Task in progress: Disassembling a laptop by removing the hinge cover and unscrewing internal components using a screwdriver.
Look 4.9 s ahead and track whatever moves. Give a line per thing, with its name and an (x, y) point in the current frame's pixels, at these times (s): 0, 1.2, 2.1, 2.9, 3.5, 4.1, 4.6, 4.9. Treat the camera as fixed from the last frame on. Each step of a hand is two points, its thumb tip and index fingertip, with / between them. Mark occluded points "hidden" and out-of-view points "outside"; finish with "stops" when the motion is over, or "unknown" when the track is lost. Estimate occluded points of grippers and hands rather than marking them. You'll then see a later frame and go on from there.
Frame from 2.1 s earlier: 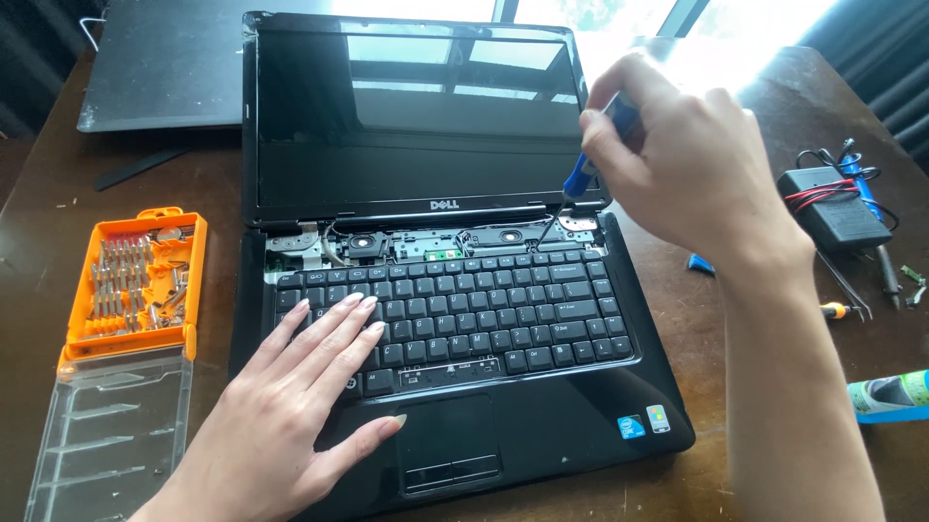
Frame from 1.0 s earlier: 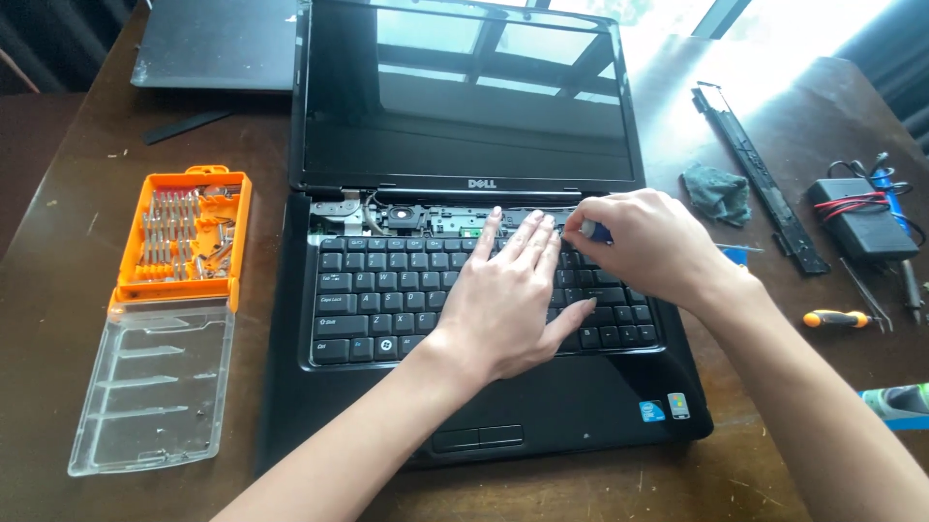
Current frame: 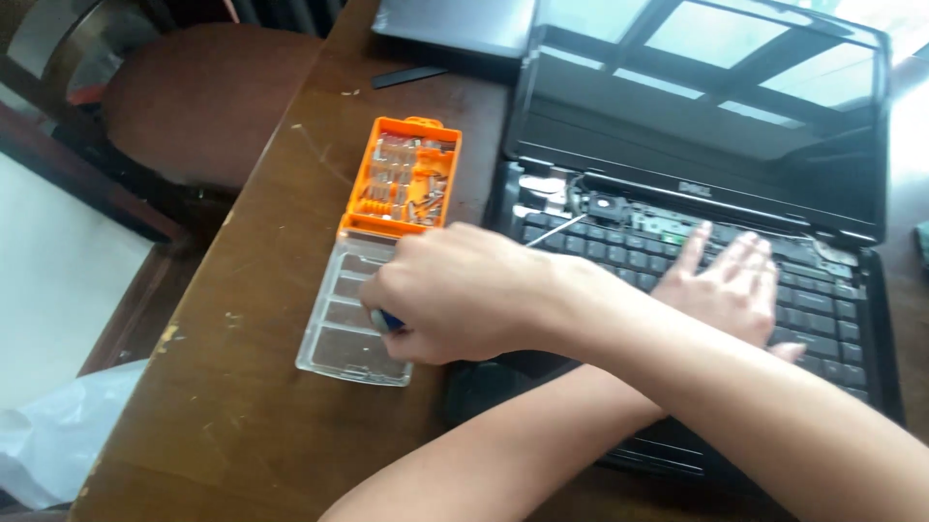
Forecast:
blue-handled screwdriver: (389, 318) hidden (744, 136) (728, 142) (717, 153) (718, 156) (725, 168) (727, 173)
right hand: (399, 334)/(413, 317) (438, 255)/(375, 193) (744, 106)/(806, 37) (721, 114)/(792, 45) (704, 127)/(791, 57) (709, 125)/(789, 66) (716, 153)/(789, 75) (736, 149)/(778, 81)

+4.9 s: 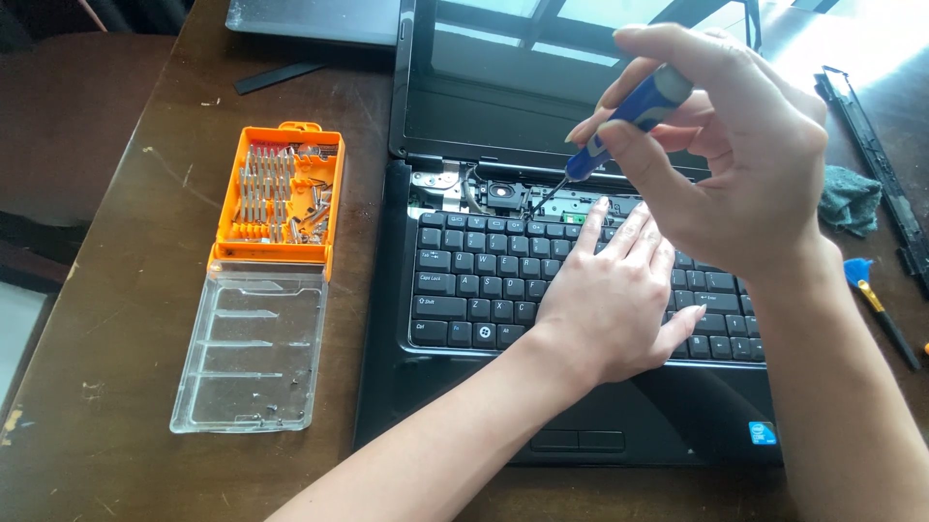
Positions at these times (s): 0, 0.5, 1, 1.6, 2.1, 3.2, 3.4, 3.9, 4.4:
blue-handled screwdriver: (594, 154) (568, 120) (545, 141) (569, 133) (568, 141) (594, 110) (587, 115) (594, 125) (588, 118)
left hand: (708, 314)/(676, 232) (701, 312)/(673, 229) (702, 313)/(672, 227) (704, 314)/(673, 230) (529, 235)/(538, 254) (591, 147)/(607, 107) (594, 150)/(606, 122) (515, 254)/(484, 163) (484, 348)/(462, 232)
right hand: (599, 127)/(622, 51) (556, 64)/outside (526, 55)/(547, 68) (550, 53)/(643, 122) (567, 114)/(587, 62) (597, 76)/(619, 19) (596, 63)/(600, 27) (633, 45)/(639, 18) (607, 26)/(625, 7)

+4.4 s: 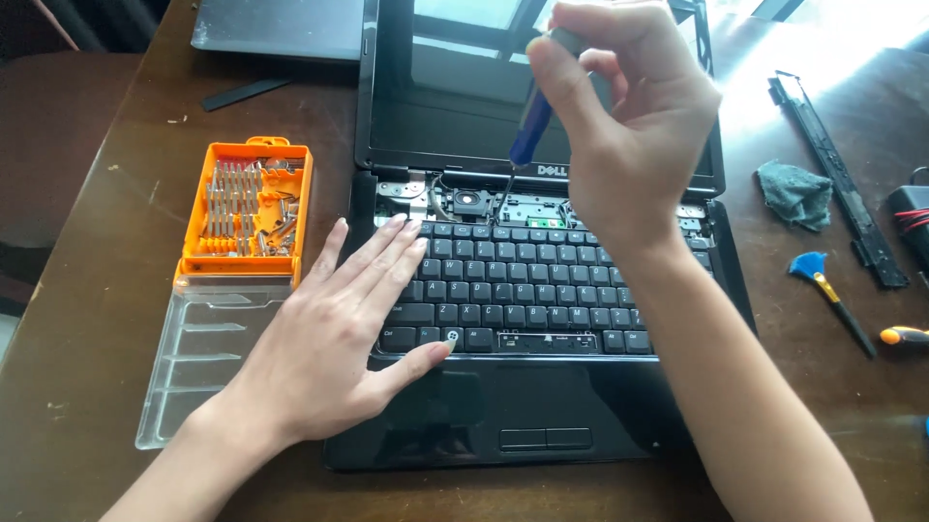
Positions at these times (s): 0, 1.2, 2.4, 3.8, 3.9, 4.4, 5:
right hand: (541, 41)/(557, 24) (544, 48)/(531, 22) (527, 73)/(508, 37) (541, 42)/(536, 9) (542, 37)/outside (520, 48)/(530, 36) (534, 48)/(522, 32)

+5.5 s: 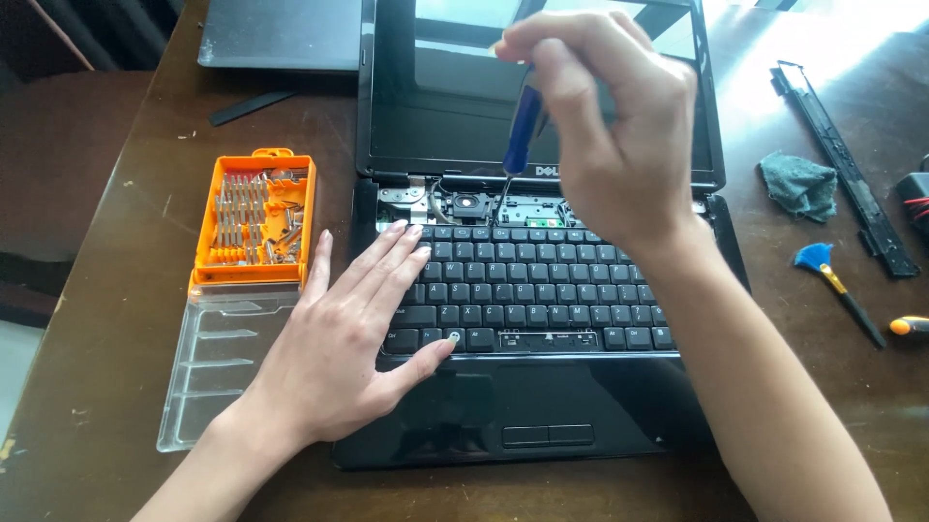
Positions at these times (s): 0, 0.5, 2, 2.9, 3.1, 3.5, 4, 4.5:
blue-handled screwdriver: (521, 138) (525, 132) (521, 139) (543, 134) (540, 136) (536, 144) (541, 144) (546, 144)
right hand: (554, 45)/(509, 46) (537, 54)/outside (519, 59)/(515, 23) (568, 48)/(552, 80) (535, 54)/(547, 67) (531, 74)/(548, 71) (541, 84)/(559, 74) (549, 79)/(562, 74)

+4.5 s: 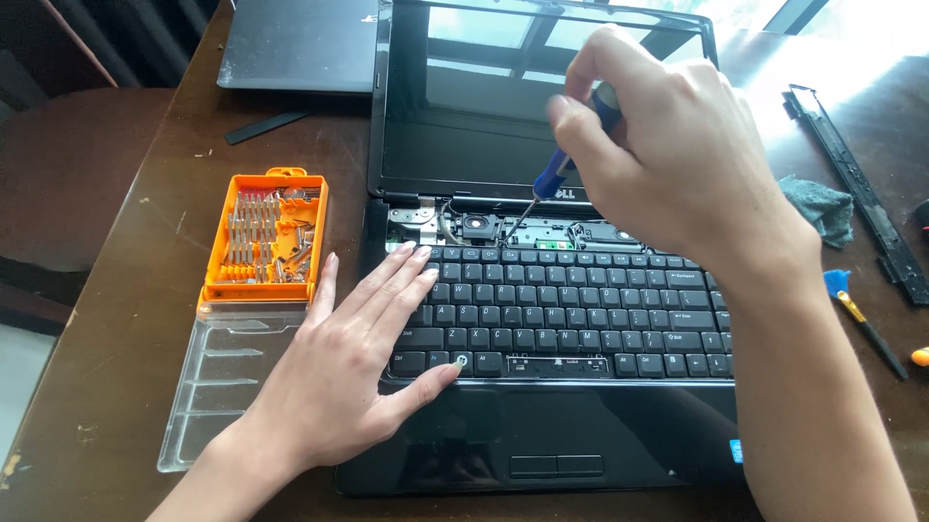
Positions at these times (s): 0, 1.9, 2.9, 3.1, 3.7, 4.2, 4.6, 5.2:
blue-handled screwdriver: (556, 170) (560, 167) (558, 179) (561, 178) (554, 183) (551, 189) (547, 185) (537, 237)
right hand: (560, 106)/(573, 101) (546, 104)/(566, 105) (564, 118)/(559, 106) (541, 114)/(554, 118) (553, 135)/(552, 103) (546, 155)/(563, 134) (530, 135)/(563, 121) (505, 257)/(508, 240)

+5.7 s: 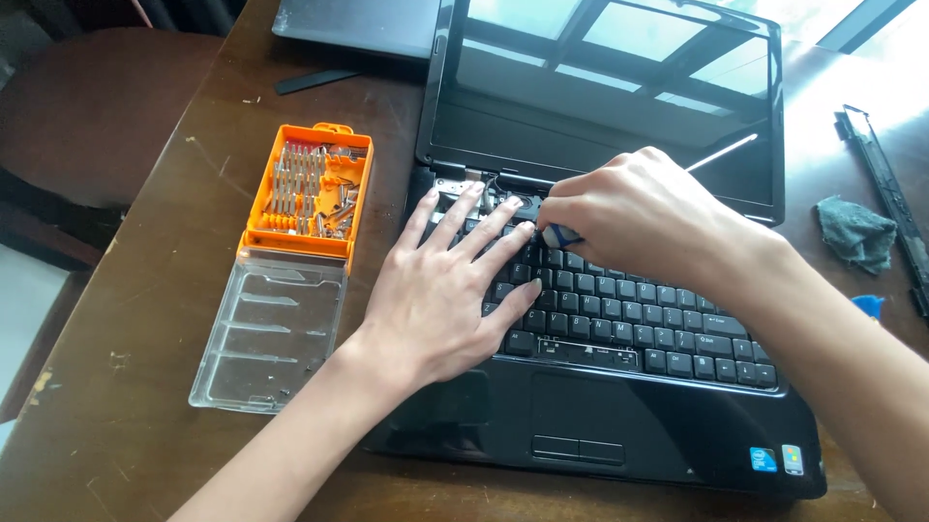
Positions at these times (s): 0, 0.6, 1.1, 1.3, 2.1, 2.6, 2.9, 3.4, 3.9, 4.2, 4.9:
blue-handled screwdriver: (569, 232) (559, 225) (582, 217) (582, 221) (566, 230) (568, 225) (634, 130) (670, 175) (667, 169) (665, 168) (618, 149)
right hand: (573, 230)/(555, 225) (553, 247)/(563, 224) (556, 235)/(553, 227) (560, 240)/(564, 228) (557, 241)/(554, 225) (553, 242)/(548, 223) (589, 143)/(575, 113) (711, 152)/(711, 129) (698, 140)/(706, 123) (694, 140)/(701, 125) (604, 115)/(654, 66)

